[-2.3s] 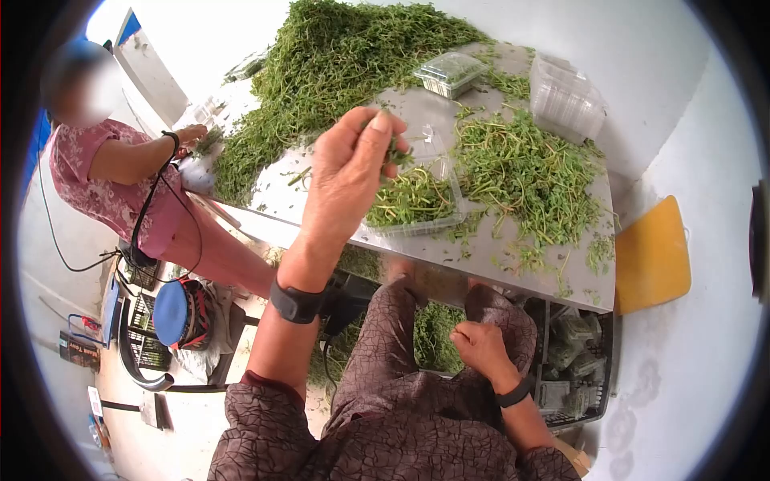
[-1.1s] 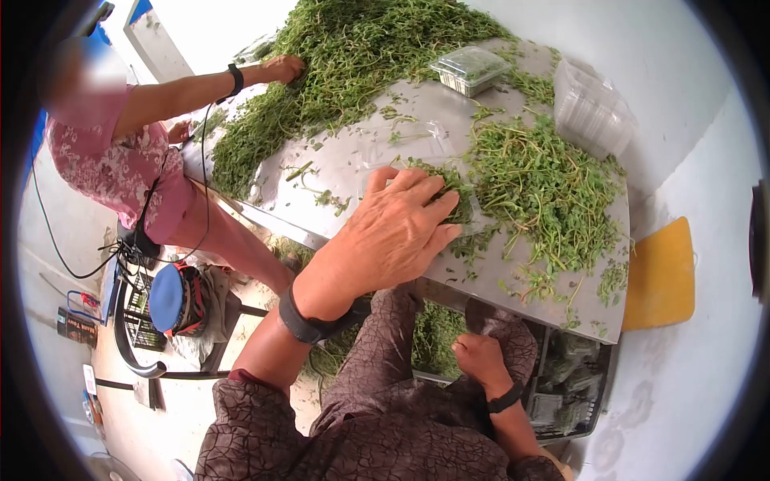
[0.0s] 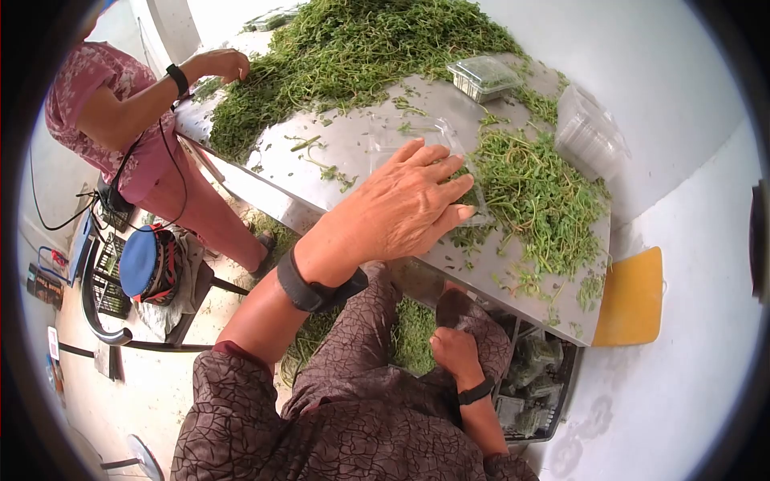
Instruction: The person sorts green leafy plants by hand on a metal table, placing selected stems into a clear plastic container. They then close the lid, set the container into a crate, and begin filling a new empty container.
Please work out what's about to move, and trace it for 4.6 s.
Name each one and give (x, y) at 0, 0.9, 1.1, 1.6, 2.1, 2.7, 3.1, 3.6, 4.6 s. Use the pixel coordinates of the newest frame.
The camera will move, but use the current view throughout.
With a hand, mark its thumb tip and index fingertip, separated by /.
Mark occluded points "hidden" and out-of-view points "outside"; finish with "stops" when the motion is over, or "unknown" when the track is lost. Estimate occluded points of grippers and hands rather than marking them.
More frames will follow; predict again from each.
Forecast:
thin green stem: hidden hidden hidden hidden hidden (422, 158) (419, 163) (421, 175) hidden
left hand: (463, 207)/(465, 179) (433, 186)/(422, 178) (386, 162)/(396, 151) (326, 267)/(335, 254) (379, 159)/(397, 139) (406, 153)/(421, 145) (406, 154)/(417, 144) (406, 166)/(416, 160) (394, 155)/(403, 151)
right hand: (430, 340)/(440, 344) (429, 342)/(439, 343) (432, 343)/(438, 343) (433, 350)/(436, 349) (451, 355)/(452, 352) stops

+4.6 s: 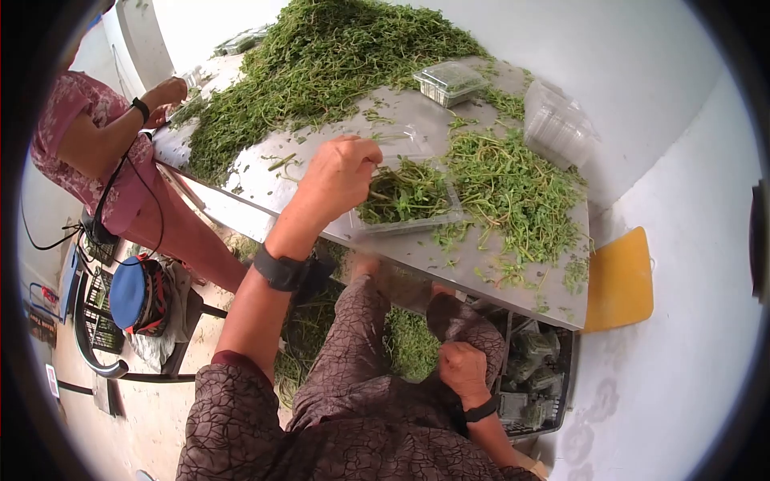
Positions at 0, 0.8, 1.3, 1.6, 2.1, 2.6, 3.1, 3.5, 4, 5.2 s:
leafy green sprig: hidden hidden hidden hidden hidden (551, 163) (583, 134) (568, 145) (444, 145) hidden
left hand: (367, 164)/(376, 160) (397, 213)/(410, 187) (396, 347)/(393, 342) (397, 332)/(396, 327) (398, 323)/(394, 322) (398, 314)/(395, 313) (398, 311)/(393, 311) stops
right hand: (445, 353)/(446, 358) (441, 351)/(445, 353) (461, 362)/(462, 357) (557, 310)/(560, 304) (551, 177)/(563, 182) (548, 164)/(557, 176) (598, 120)/(592, 124) (576, 135)/(568, 141) (464, 124)/(457, 131) (549, 206)/(552, 192)

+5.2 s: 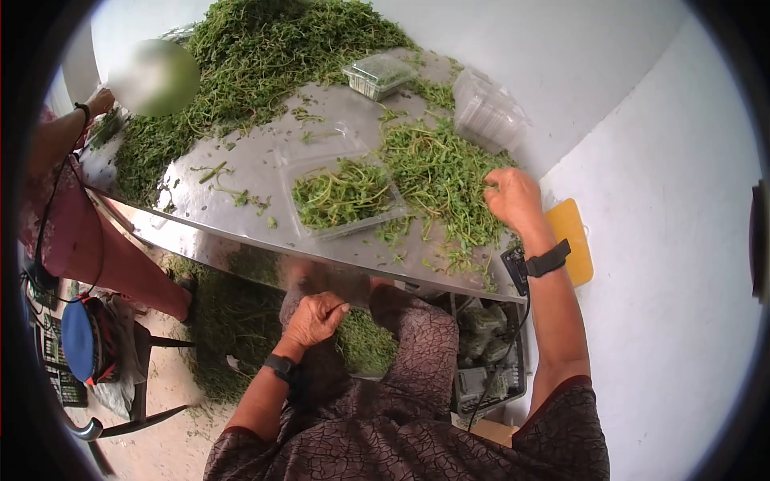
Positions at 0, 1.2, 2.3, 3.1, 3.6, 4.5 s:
thin green sprig: hidden hidden hidden (504, 195) (519, 171) hidden
left hand: (345, 307)/(341, 309) (340, 311)/(336, 310) (342, 309)/(337, 310) (341, 310)/(337, 311) (341, 316)/(340, 321) (281, 275)/(296, 277)
right hand: (486, 191)/(488, 178) (394, 164)/(389, 144) (514, 191)/(507, 191) (509, 204)/(505, 200) (524, 177)/(519, 172) (408, 190)/(409, 198)

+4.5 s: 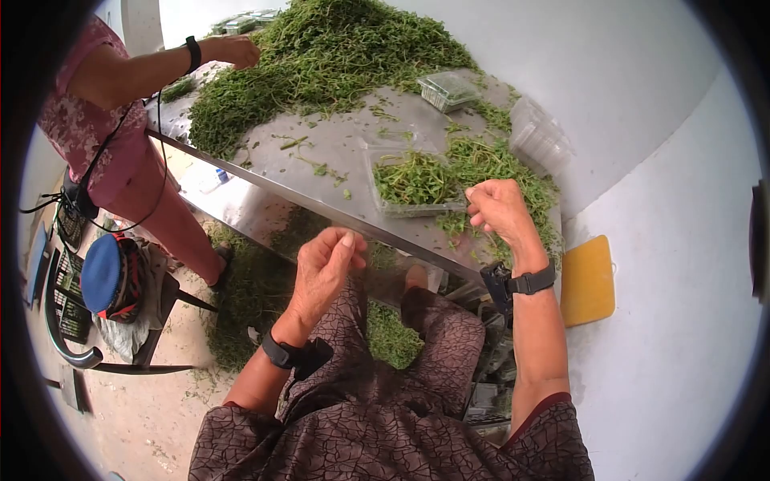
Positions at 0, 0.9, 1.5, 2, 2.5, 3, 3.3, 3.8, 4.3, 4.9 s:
open clear plastic clamshell container of greens: (415, 178) (402, 207) (409, 290) (415, 298) (411, 294) (409, 290) (408, 289) (407, 296) stops
left hand: (352, 237)/(361, 244) (344, 201)/(356, 226) (372, 277)/(386, 261) (379, 279)/(397, 265) (382, 280)/(403, 268) (376, 276)/(401, 267) (385, 284)/(406, 267) (380, 283)/(401, 268) (369, 282)/(392, 268) (369, 278)/(390, 267)
right hand: (468, 190)/(467, 198) (459, 221)/(455, 228) (467, 304)/(465, 298) (429, 343)/(443, 304) (397, 343)/(412, 313) (405, 334)/(414, 300) (397, 331)/(403, 299) (395, 352)/(400, 323) (423, 354)/(420, 317) (413, 351)/(424, 323)

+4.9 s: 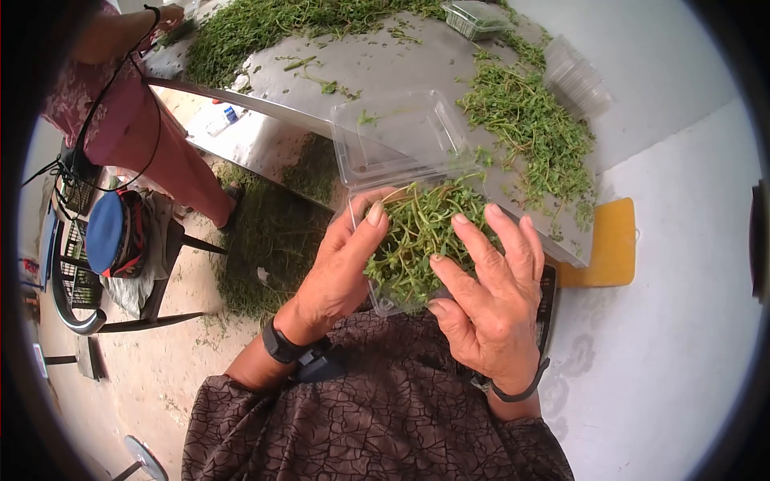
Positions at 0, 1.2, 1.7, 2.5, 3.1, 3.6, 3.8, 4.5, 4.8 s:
open clear plastic clamshell container of greens: (423, 231) (426, 196) (428, 203) (419, 196) (411, 198) (408, 199) (415, 196) (405, 158) (406, 124)
left hand: (380, 205)/(408, 194) (393, 164)/(411, 153) (386, 183)/(406, 162) (370, 163)/(399, 157) (352, 150)/(404, 158) (349, 157)/(400, 157) (361, 160)/(407, 159) (335, 132)/(375, 124) (340, 107)/(373, 97)
right hand: (431, 300)/(446, 265) (457, 254)/(468, 216) (514, 222)/(518, 175) (486, 242)/(489, 207) (430, 256)/(444, 215) (430, 258)/(438, 217) (397, 263)/(407, 218) (457, 238)/(489, 196) (452, 226)/(465, 195)

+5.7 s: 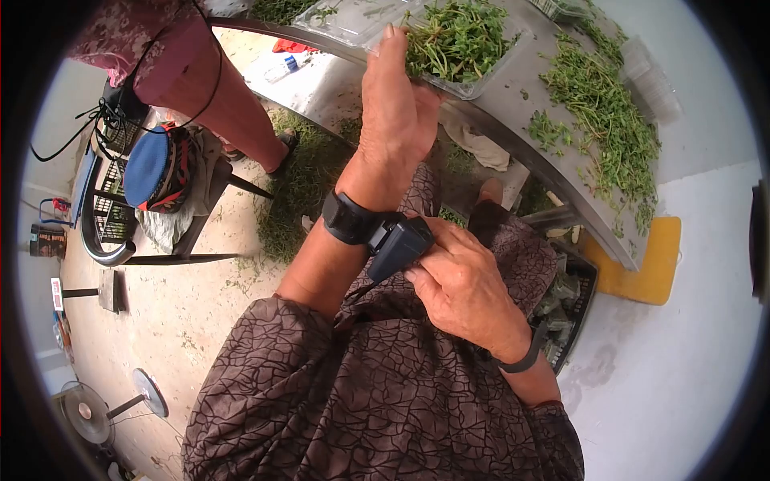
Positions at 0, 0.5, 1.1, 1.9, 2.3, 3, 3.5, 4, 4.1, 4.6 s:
open clear plastic clamshell container of greens: (457, 42) (462, 49) (456, 53) (439, 53) (456, 59) (489, 83) (465, 71) stops
left hand: (385, 33)/(411, 24) (399, 38)/(412, 29) (394, 46)/(413, 35) (381, 52)/(401, 40) (390, 54)/(412, 43) (426, 71)/(440, 57) (412, 57)/(425, 47) (415, 56)/(426, 44) (419, 61)/(433, 45) (417, 58)/(432, 45)
right hand: (413, 272)/(413, 242) (400, 267)/(417, 263) (400, 268)/(425, 270) (436, 255)/(444, 229) (509, 170)/(506, 147) (519, 132)/(503, 125) (620, 138)/(621, 123) (594, 113)/(592, 111) (596, 111)/(595, 108) (616, 90)/(615, 96)

